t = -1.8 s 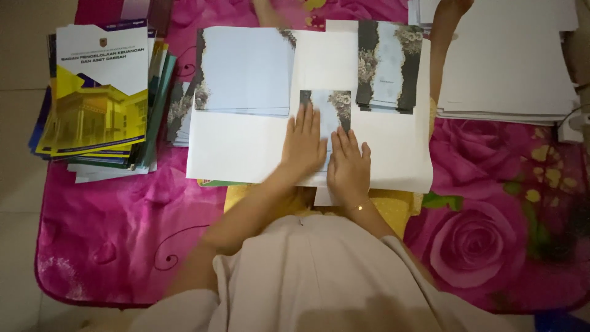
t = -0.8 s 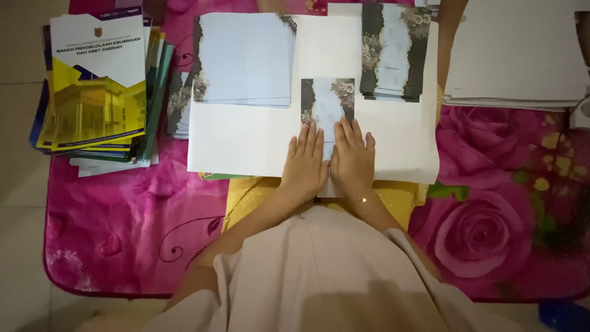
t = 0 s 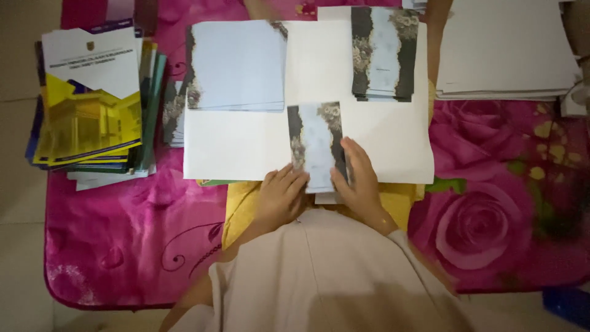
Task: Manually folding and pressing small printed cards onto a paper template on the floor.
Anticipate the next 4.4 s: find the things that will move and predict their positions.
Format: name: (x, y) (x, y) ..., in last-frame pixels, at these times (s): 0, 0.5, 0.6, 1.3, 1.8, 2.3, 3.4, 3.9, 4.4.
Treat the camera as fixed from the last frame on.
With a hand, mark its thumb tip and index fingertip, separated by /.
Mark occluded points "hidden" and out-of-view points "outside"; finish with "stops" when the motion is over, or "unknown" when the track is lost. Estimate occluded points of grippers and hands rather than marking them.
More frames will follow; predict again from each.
pale blue card with dark floral border: (318, 148) (398, 50) (402, 37) (394, 41) stops
pale blue card with dark floral border: (236, 63) (236, 63) (236, 63) (236, 63) (255, 78) (318, 112) (328, 123) stops
left hand: (304, 191)/(311, 172) (350, 104)/(364, 90) (362, 84)/(374, 66) (226, 80)/(179, 71) (241, 104)/(226, 87) (331, 143)/(329, 121) (326, 139)/(319, 112) stops
right hand: (332, 170)/(341, 141) (394, 95)/(429, 43) (403, 67)/(434, 18) (300, 92)/(296, 59) (290, 118)/(288, 113) (353, 184)/(351, 181) (332, 128)/(335, 106) (335, 113)/(337, 90) (336, 110)/(340, 89)

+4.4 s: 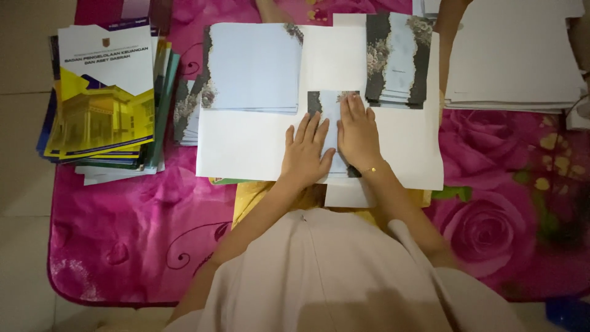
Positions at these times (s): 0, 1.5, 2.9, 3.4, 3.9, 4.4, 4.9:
left hand: (333, 149)/(326, 121) (329, 146)/(326, 119) (337, 130)/(323, 103) (336, 114)/(323, 86) (333, 107)/(320, 82) (338, 129)/(327, 101) (337, 148)/(328, 118)
right hand: (340, 120)/(343, 99) (338, 143)/(340, 120) (343, 151)/(344, 128) stops

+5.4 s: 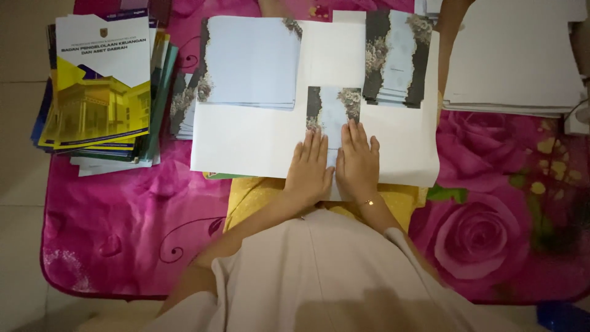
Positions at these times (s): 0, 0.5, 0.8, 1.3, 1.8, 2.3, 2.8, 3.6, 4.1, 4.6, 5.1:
pale blue card with dark floral border: (332, 129) (333, 130) (332, 131) (332, 132) (330, 132) (331, 132) (331, 133) (331, 131) (333, 130) (333, 132) (331, 158)
left hand: (332, 167)/(325, 138) (334, 157)/(325, 131) (333, 130)/(325, 104) (333, 151)/(325, 123) (331, 172)/(325, 142) (332, 169)/(327, 141) (333, 140)/(324, 113) (332, 161)/(325, 133) (332, 167)/(325, 140) (335, 160)/(327, 130) (312, 194)/(325, 178)
right hand: (340, 148)/(343, 124) (341, 148)/(344, 125) (340, 149)/(342, 127) (340, 149)/(343, 126) (339, 149)/(342, 127) (341, 149)/(343, 127) (339, 149)/(342, 128) (340, 149)/(342, 127) (341, 149)/(343, 126) (341, 149)/(344, 126) (359, 172)/(364, 156)

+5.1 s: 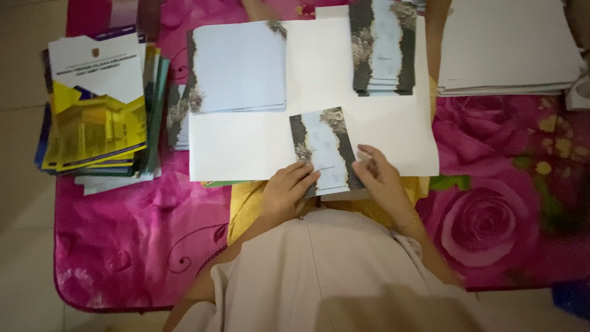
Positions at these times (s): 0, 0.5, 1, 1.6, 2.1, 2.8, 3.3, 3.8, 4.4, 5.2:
pale blue card with dark floral border: (324, 152) (388, 25) (381, 32) stops
pale blue card with dark floral border: (238, 65) (238, 65) (238, 65) (238, 61) (322, 111) (324, 121) stops
left hand: (309, 190)/(321, 172) (348, 80)/(371, 53) (261, 85)/(243, 54) (214, 92)/(193, 77) (345, 158)/(329, 116) (322, 131)/(315, 106) stops
right hand: (355, 163)/(359, 147) (402, 65)/(414, 36) (378, 58)/(380, 37) (267, 106)/(271, 80) (335, 120)/(349, 90) (332, 128)/(330, 107) (329, 111)/(329, 88) (329, 100)/(330, 81) (330, 103)/(331, 81) (334, 133)/(331, 112)

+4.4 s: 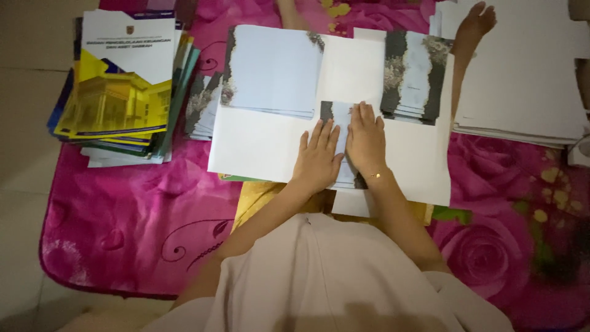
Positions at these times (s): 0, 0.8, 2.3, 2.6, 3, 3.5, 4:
right hand: (352, 126)/(356, 106) (352, 155)/(351, 135) (350, 149)/(355, 128) (348, 157)/(351, 136) (354, 125)/(358, 104) (353, 136)/(358, 116) (349, 162)/(351, 141)

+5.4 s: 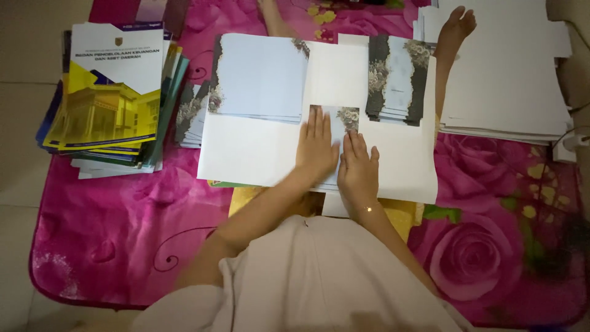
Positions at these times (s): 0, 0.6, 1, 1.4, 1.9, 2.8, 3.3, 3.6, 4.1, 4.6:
left hand: (338, 142)/(326, 116) (336, 140)/(323, 116) (334, 137)/(322, 111) (332, 178)/(325, 151) (335, 178)/(328, 149) (337, 134)/(326, 108) (337, 141)/(327, 115) (334, 164)/(325, 136) (335, 132)/(323, 107) (334, 132)/(323, 109)

